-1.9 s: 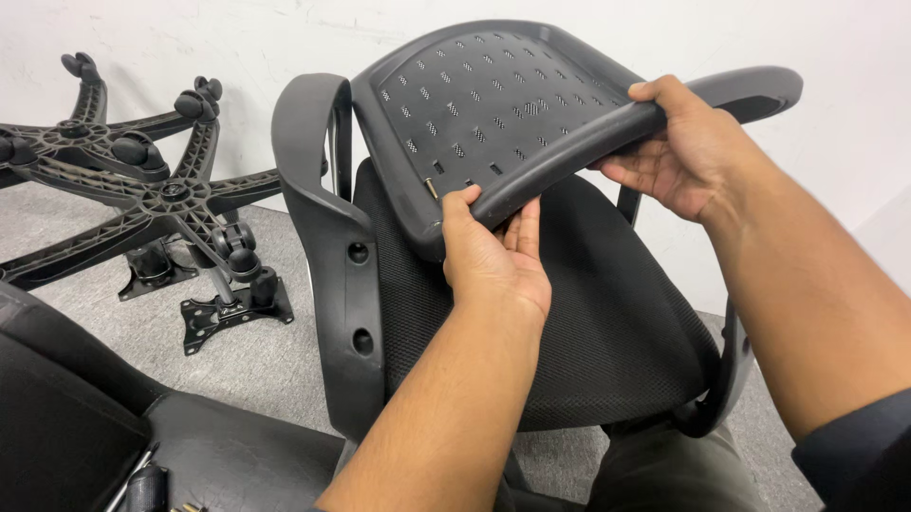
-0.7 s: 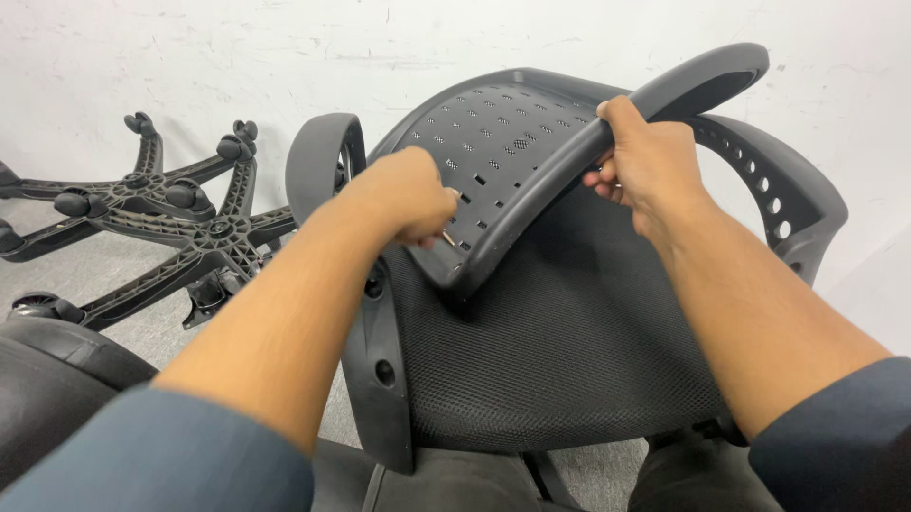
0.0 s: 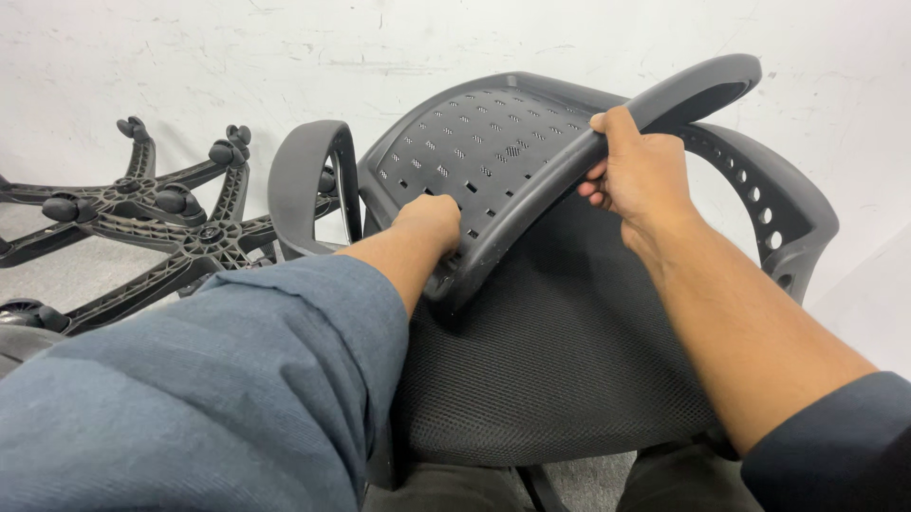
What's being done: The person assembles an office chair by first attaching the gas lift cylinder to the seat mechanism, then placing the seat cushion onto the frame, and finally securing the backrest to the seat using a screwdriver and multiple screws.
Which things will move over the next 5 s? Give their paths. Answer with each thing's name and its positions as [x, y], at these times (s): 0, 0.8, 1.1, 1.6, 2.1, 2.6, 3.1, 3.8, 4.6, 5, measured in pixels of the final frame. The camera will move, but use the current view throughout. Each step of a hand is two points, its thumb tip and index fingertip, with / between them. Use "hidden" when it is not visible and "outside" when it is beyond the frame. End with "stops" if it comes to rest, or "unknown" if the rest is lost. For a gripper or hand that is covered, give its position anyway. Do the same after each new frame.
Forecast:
black perforated chair backrest: [515, 151] [510, 147] [503, 147] [507, 140] [501, 144] [506, 163] [519, 142] [532, 97] [550, 136] [557, 146]
brass screw: [304, 269] [184, 299] [154, 465] hidden hidden hidden hidden hidden hidden hidden
left hand: [439, 248]/[443, 231] [201, 289]/[214, 258] [174, 460]/[175, 436] outside [382, 385]/[417, 418] [451, 233]/[479, 242] [462, 248]/[479, 254] [468, 217]/[459, 208] [443, 267]/[446, 257] [448, 286]/[450, 276]
right hand: [598, 118]/[591, 161] [583, 102]/[595, 123] [580, 96]/[588, 117] [565, 92]/[596, 104] [549, 107]/[538, 112] [543, 124]/[547, 147] [618, 113]/[585, 125] [618, 172]/[586, 158] [627, 272]/[604, 258] [641, 292]/[612, 277]

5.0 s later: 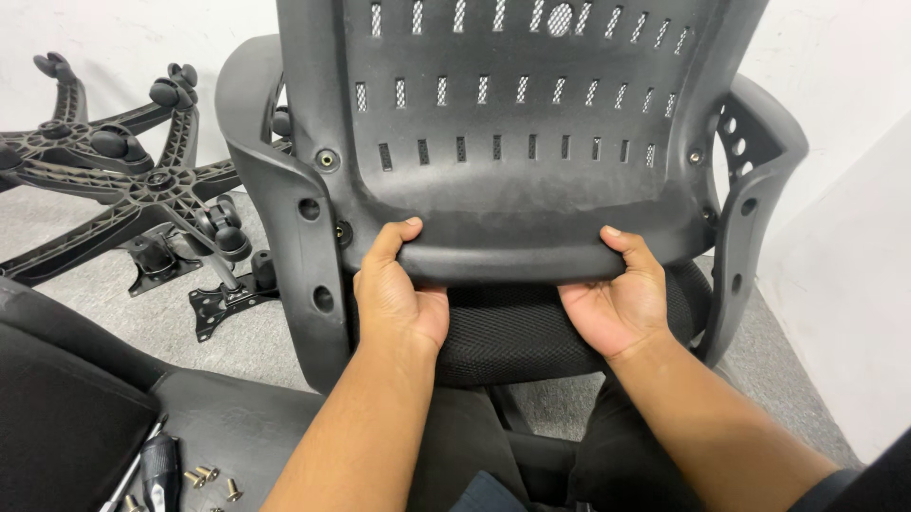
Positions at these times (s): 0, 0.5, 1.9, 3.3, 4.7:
black perforated chair backrest: [527, 71] [518, 82] [518, 110] [585, 128] [549, 144]
black mesh chair seat with armrests: [505, 327] [505, 327] [505, 327] [505, 327] [549, 327]
left hand: [412, 219]/[415, 213] [399, 231]/[400, 223] [404, 248]/[405, 246] [458, 260]/[487, 289] [403, 226]/[323, 222]
right hand: [607, 228]/[580, 216] [597, 257]/[548, 337] [500, 325]/[500, 241] [566, 335]/[561, 254] [561, 281]/[571, 242]

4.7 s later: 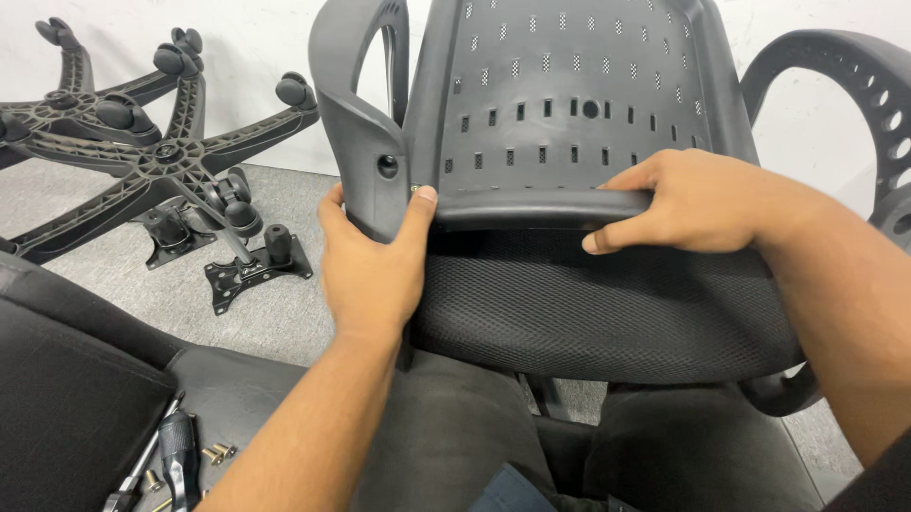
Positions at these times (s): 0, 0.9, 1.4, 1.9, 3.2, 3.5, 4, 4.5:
black perforated chair backrest: [584, 108] [536, 104] [476, 143] stops
black mesh chair seat with armrests: [591, 299] [582, 280] [588, 273] stops
black-handled screwdriver: [181, 466] [181, 466] [181, 466] [139, 503] [90, 376] [102, 386] [75, 411] outside
left hand: [428, 193]/[342, 188] [417, 214]/[349, 200] [240, 393]/[203, 398] [226, 451]/[185, 430] [200, 424]/[203, 401] [205, 425]/[199, 415] [211, 487]/[186, 494] outside
right hand: [591, 254]/[599, 215] [556, 164]/[594, 122] [280, 214]/[316, 239] [262, 410]/[295, 414] [268, 317]/[273, 276] [276, 329]/[278, 283] [259, 318]/[264, 284] [236, 320]/[239, 282]

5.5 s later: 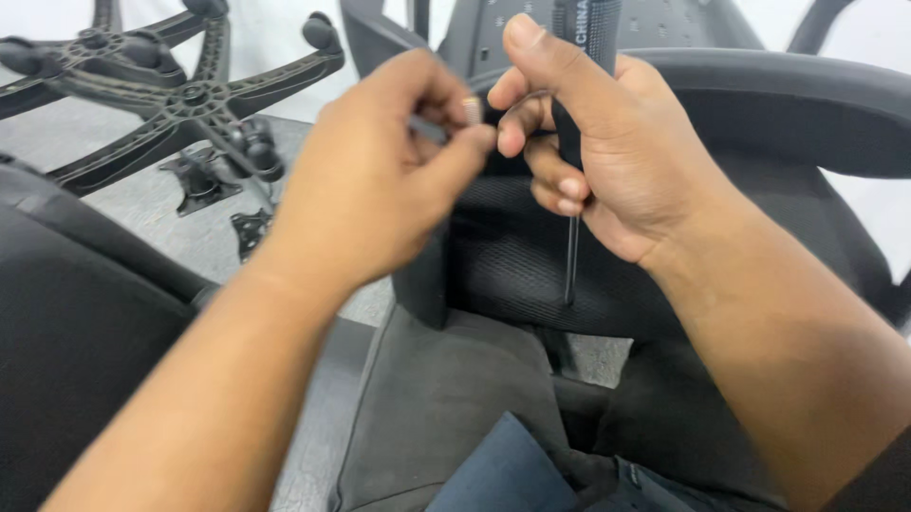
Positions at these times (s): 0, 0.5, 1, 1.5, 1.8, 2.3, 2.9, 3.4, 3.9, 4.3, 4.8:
black perforated chair backrest: [662, 50] [662, 50] [649, 34] [645, 26] [661, 34] [657, 28] [664, 22] [656, 31] [652, 35] [688, 11] outside
black mesh chair seat with armrests: [548, 256] [548, 256] [548, 256] [548, 256] [548, 256] [548, 256] [597, 264] [634, 289] [646, 285] [645, 307] [657, 318]
black-handled screwdriver: [578, 121] [802, 143] [850, 194] [820, 184] [762, 157] [709, 182] [712, 190] [751, 192] [742, 182] [759, 212] [767, 229]
long brass screw: hidden [728, 113] [821, 113] [814, 90] [757, 72] [697, 114] [680, 126] hidden hidden hidden [721, 173]
left hand: [484, 138]/[460, 123] [717, 97]/[669, 101] outside/[566, 79] [589, 93]/[586, 105] [595, 157]/[584, 165] [581, 178]/[573, 230] [432, 88]/[421, 130] [477, 120]/[444, 149] [466, 95]/[455, 111] [467, 89]/[465, 113] [459, 75]/[463, 84]
right hand: [531, 45]/[513, 108] [773, 95]/[759, 103] [838, 128]/[829, 123] [813, 109]/[795, 104] [758, 76]/[743, 82] [693, 117]/[681, 129] [676, 136]/[663, 143] [715, 142]/[702, 157] [692, 147]/[681, 159] [697, 183]/[686, 194] [715, 183]/[715, 187]

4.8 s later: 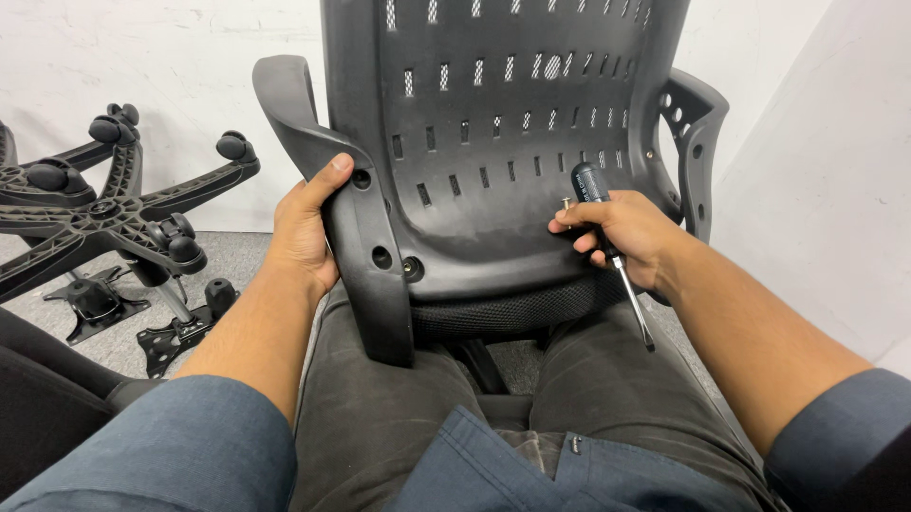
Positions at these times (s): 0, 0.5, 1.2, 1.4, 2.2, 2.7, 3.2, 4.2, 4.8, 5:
black perforated chair backrest: [520, 92] [517, 92] [522, 92] [524, 93] [507, 93] [508, 97] [517, 103] [494, 133] [472, 130] [463, 127]
black mesh chair seat with armrests: [512, 313] [518, 309] [532, 313] [534, 315] [536, 307] [526, 303] [513, 267] [499, 236] [458, 209] [457, 205]
black-handled screwdriver: [608, 242] [675, 231] [680, 243] [674, 243] [666, 228] [661, 194] [647, 165] [626, 180] [517, 124] [501, 138]
long brass screw: [567, 206] [628, 207] [634, 208] [631, 203] [642, 186] hidden hidden hidden [502, 138] [485, 154]
left hand: [344, 159]/[357, 165] [344, 156]/[357, 164] [375, 171]/[375, 173] [380, 175]/[378, 173] [381, 174]/[374, 169] [374, 179]/[380, 175] [371, 177]/[374, 172] [374, 198]/[363, 199] [369, 207]/[371, 192] [368, 205]/[371, 195]
right hand: [564, 214]/[566, 217] [627, 215]/[642, 217] [628, 216]/[639, 228] [626, 212]/[638, 225] [632, 189]/[633, 203] [624, 203]/[639, 205] [619, 177]/[633, 178] [615, 206]/[632, 195] [497, 147]/[507, 133] [490, 164]/[494, 146]

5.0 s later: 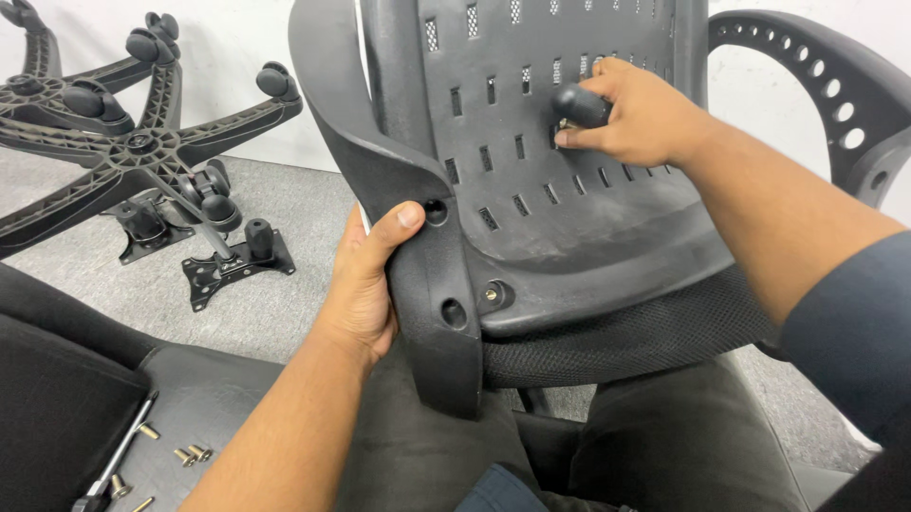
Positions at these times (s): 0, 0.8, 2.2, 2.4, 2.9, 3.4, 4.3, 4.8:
black perforated chair backrest: [541, 92] [579, 31] [675, 25] [678, 25] [698, 45] stops
black mesh chair seat with armrests: [605, 341] [599, 344] [589, 356] [582, 357] [576, 366] [575, 361] [578, 365] [572, 359]
black-handled screwdriver: [585, 108] [582, 72] [707, 63] [718, 92] [601, 222] [580, 236] [539, 215] [513, 171]
long brass screw: [561, 127] hidden hidden [673, 83] [545, 155] [487, 194] [456, 201] [447, 191]
left hand: [417, 208]/[418, 178] [416, 185]/[402, 166] [442, 195]/[395, 180] [440, 200]/[391, 180] [454, 207]/[422, 180] [462, 202]/[406, 183] [434, 202]/[415, 188] [439, 204]/[419, 178]
right hand: [566, 142]/[573, 117] [556, 109]/[587, 96] [636, 87]/[676, 78] [636, 102]/[673, 105] [516, 168]/[540, 180] [511, 198]/[495, 187] [474, 217]/[470, 207] [459, 202]/[462, 196]

